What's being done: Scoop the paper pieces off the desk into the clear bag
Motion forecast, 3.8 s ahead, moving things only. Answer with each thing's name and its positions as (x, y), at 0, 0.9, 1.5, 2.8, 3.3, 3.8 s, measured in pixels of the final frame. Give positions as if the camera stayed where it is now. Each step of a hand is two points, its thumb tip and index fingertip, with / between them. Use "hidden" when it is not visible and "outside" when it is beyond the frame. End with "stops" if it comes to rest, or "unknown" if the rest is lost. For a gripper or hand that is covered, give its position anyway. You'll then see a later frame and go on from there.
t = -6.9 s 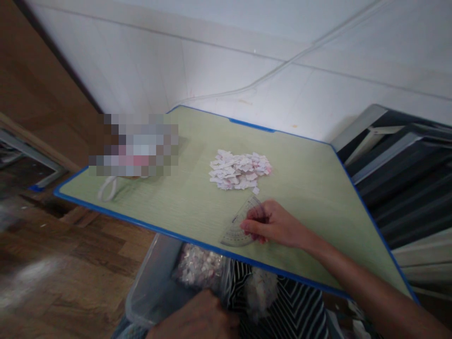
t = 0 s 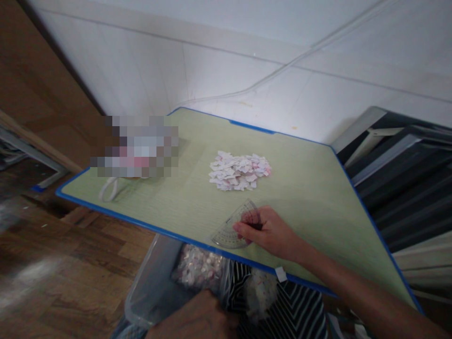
clear plastic protractor: (234, 227) (229, 230) (232, 227) (276, 189) (286, 172) (284, 172)
right hand: (232, 227)/(247, 244) (229, 230)/(237, 244) (228, 225)/(238, 243) (275, 189)/(274, 201) (280, 168)/(292, 161) (277, 172)/(290, 156)

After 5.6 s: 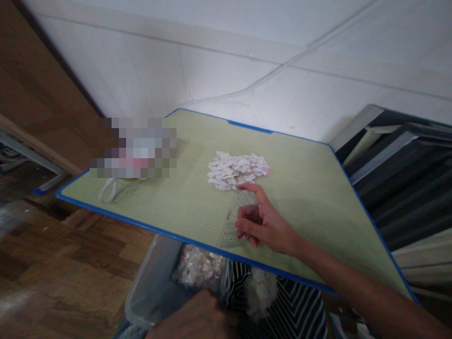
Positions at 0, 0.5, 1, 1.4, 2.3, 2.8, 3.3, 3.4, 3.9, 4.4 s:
clear plastic protractor: (237, 218) (279, 175) (271, 183) (274, 181) (280, 188) (271, 233) (273, 194) (272, 187) (274, 185) (272, 191)
small white paper scrap: hidden hidden (252, 196) (252, 196) (267, 210) (279, 269) hidden hidden hidden hidden
small white paper scrap: hidden hidden (248, 193) (248, 193) (248, 193) (248, 193) (248, 193) (248, 193) (248, 193) (259, 213)
right hand: (231, 225)/(233, 193) (272, 173)/(286, 158) (266, 180)/(274, 162) (266, 180)/(275, 161) (272, 190)/(273, 168) (268, 246)/(248, 218) (267, 198)/(266, 173) (266, 187)/(272, 167) (267, 183)/(275, 165) (264, 193)/(265, 171)

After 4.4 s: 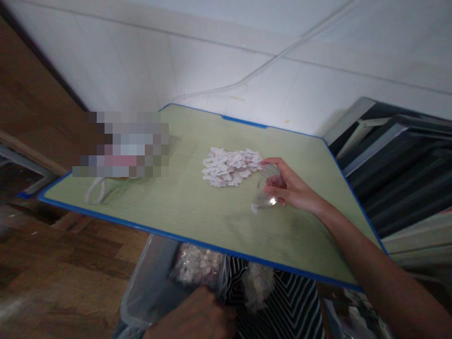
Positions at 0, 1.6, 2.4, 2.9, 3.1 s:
clear plastic protractor: (268, 186) (268, 173) (239, 201) (233, 213) (253, 185)
right hand: (260, 189)/(260, 166) (260, 171)/(271, 153) (235, 204)/(236, 176) (229, 218)/(229, 186) (246, 183)/(256, 161)

